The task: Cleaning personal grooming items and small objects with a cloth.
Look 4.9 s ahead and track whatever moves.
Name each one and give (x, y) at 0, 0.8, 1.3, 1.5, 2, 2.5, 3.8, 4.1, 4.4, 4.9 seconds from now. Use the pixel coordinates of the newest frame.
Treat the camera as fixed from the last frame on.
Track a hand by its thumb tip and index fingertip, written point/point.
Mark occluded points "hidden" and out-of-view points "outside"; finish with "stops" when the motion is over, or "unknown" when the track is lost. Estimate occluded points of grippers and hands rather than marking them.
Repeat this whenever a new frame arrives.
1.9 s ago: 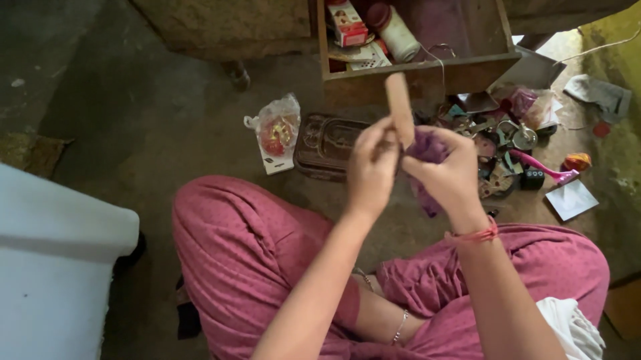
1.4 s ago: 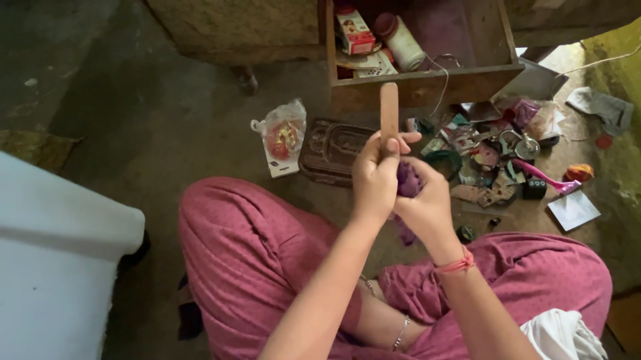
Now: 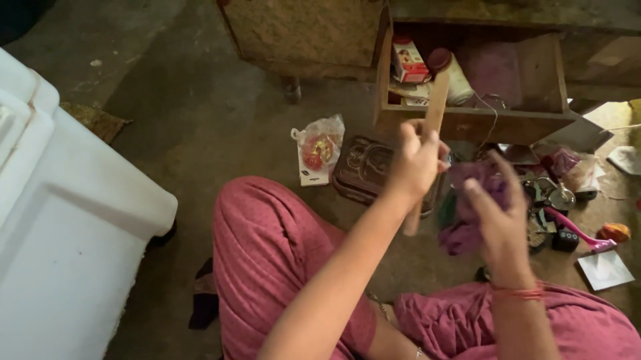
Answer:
purple cloth: (471, 205) (528, 176) (553, 138) (545, 141) (538, 134) (524, 132) (616, 230) (616, 242) (603, 237) (600, 239)
flat wooden stick: (430, 140) (497, 119) (511, 131) (502, 126) (508, 84) (507, 88) (520, 80) stops
pink razor: (581, 233) (581, 233) (581, 233) (581, 233) (581, 233) (581, 233) (581, 233) (581, 233) (581, 233) (585, 215)
left hand: (433, 132)/(431, 132) (508, 101)/(498, 100) (521, 111)/(502, 121) (513, 101)/(508, 106) (535, 107)/(524, 99) (493, 123)/(495, 122) (579, 203)/(590, 192) (565, 216)/(574, 207) (565, 221)/(582, 213) (549, 225)/(547, 223)
right hand: (467, 185)/(485, 157) (509, 171)/(524, 137) (543, 122)/(550, 103) (520, 128)/(530, 108) (531, 121)/(538, 111) (516, 132)/(521, 124) outside outside (637, 223)/(635, 223) (608, 225)/(618, 227)

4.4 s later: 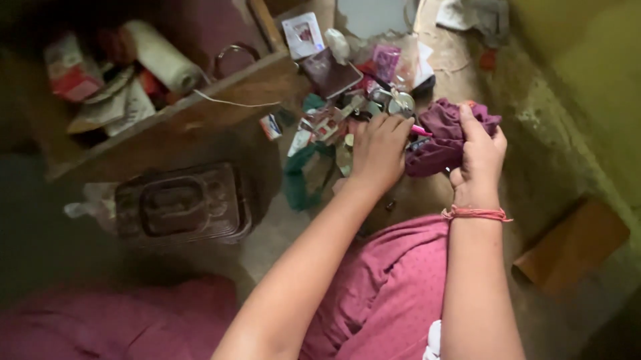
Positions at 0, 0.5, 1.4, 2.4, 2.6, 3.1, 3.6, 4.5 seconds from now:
purple cloth: (446, 137) (443, 141) (372, 189) outside outside outside (143, 326) (164, 333)
pink razor: (420, 130) (394, 128) (313, 121) outside (103, 213) (170, 214) (115, 256) (124, 261)
left hand: (401, 141)/(413, 122) (409, 135)/(409, 133) (301, 154)/(317, 137) (38, 290)/outside (113, 244)/(139, 211) (188, 209)/(196, 188) (138, 252)/(125, 229) (146, 262)/(132, 262)
right hand: (468, 105)/(470, 104) (445, 120)/(456, 117) (413, 170)/(406, 144) outside outside outside/(74, 341) (129, 323)/(124, 294) (157, 332)/(155, 301)

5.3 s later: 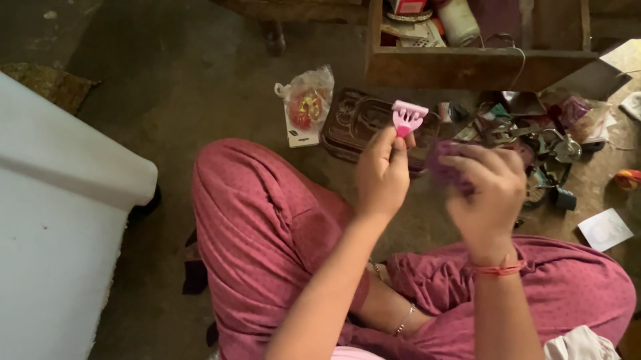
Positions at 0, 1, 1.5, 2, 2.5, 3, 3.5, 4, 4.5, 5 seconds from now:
purple cloth: (451, 166) (485, 166) (466, 158) (443, 157) (433, 164) (432, 163) (494, 129) (506, 46) (497, 54) (502, 48)
pink razor: (404, 132) (397, 157) (410, 159) (410, 165) (405, 207) (405, 210) (458, 90) (474, 23) (454, 36) (455, 36)
left hand: (402, 137)/(409, 141) (391, 139)/(402, 151) (408, 149)/(417, 161) (403, 151)/(412, 165) (405, 152)/(420, 161) (399, 155)/(412, 165) (452, 101)/(455, 76) (448, 30)/(472, 16) (436, 37)/(448, 24) (446, 25)/(454, 6)
right hand: (460, 180)/(448, 161) (485, 173)/(490, 151) (464, 175)/(461, 151) (447, 175)/(442, 156) (437, 181)/(432, 163) (435, 182)/(430, 163) (499, 136)/(530, 94) (517, 45)/(505, 30) (499, 42)/(505, 24) (504, 48)/(506, 40)

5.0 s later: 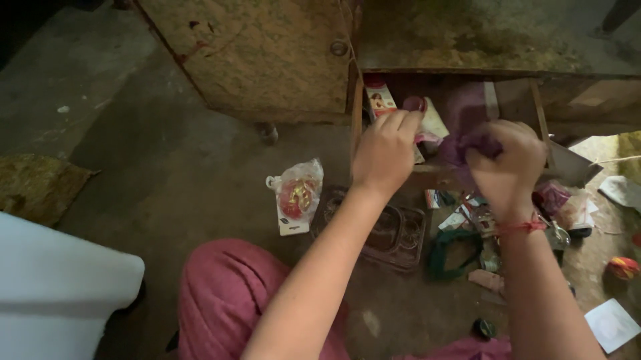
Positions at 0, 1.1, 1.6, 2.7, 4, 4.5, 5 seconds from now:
purple cloth: (468, 150) (571, 275) (584, 268) (562, 261) (398, 279) (426, 284) (460, 293)
pink razor: (422, 139) hidden (427, 155) stops
nail polish bottle with black cap: hidden hidden hidden (533, 234) hidden hidden (436, 261)
left hand: (413, 130)/(418, 114) (508, 246)/(520, 221) (524, 253)/(529, 232) (538, 237)/(531, 228) (386, 235)/(404, 233) (400, 233)/(415, 242) (424, 251)/(441, 278)
right hand: (469, 150)/(471, 143) (576, 272)/(575, 255) (611, 262)/(615, 256) (585, 259)/(583, 244) (404, 297)/(393, 268) (417, 268)/(423, 239) (469, 251)/(468, 254)

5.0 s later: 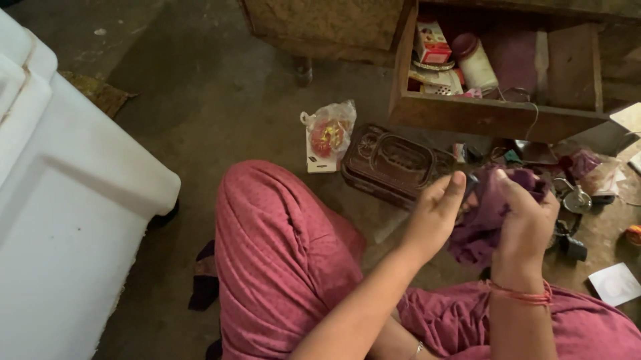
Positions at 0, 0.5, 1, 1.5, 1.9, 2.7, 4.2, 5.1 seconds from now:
purple cloth: (488, 215) (465, 217) (490, 218) (506, 209) (559, 149) (548, 155) (556, 128) (615, 232)
nail polish bottle with black cap: (469, 188) (444, 167) (478, 176) (449, 165) (496, 115) (506, 90) (514, 81) (486, 90)
left hand: (459, 176)/(470, 205) (427, 158)/(453, 158) (480, 171)/(487, 180) (459, 164)/(462, 162) (508, 118)/(517, 99) (514, 95)/(518, 72) (522, 83)/(529, 62) (571, 171)/(563, 168)
right hand: (503, 177)/(501, 180) (464, 191)/(462, 186) (476, 201)/(483, 194) (525, 192)/(541, 188) (567, 131)/(580, 111) (554, 113)/(543, 121) (571, 98)/(573, 95) outside

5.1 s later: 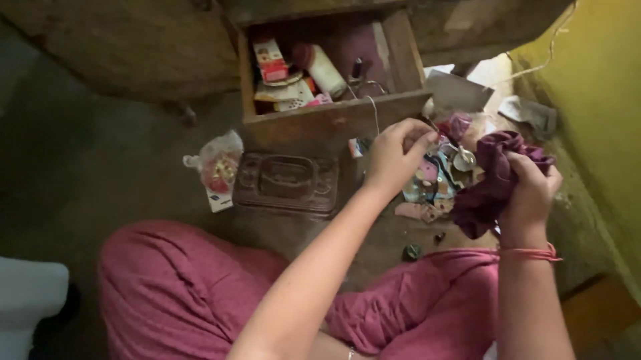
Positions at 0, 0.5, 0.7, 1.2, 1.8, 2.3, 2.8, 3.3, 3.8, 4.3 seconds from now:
purple cloth: (496, 180) (461, 170) (447, 172) (446, 173) (450, 172) (452, 170) (451, 166) (363, 191) (295, 224) (302, 221)
small round jar with red label: hidden hidden hidden hidden (419, 155) (425, 158) (420, 160) (369, 172) (303, 187) (308, 219)
left hand: (434, 135)/(429, 133) (426, 155)/(425, 149) (425, 163)/(425, 153) (423, 171)/(421, 152) (420, 174)/(414, 141) (435, 170)/(416, 143) (409, 148)/(422, 146) (347, 147)/(377, 144) (286, 179)/(327, 172) (279, 199)/(314, 209)
right hand: (519, 156)/(530, 149) (480, 147)/(478, 148) (453, 153)/(450, 149) (451, 155)/(449, 153) (458, 155)/(456, 152) (462, 155)/(461, 149) (484, 157)/(476, 142) (372, 175)/(373, 139) (303, 230)/(286, 208) (301, 207)/(286, 180)

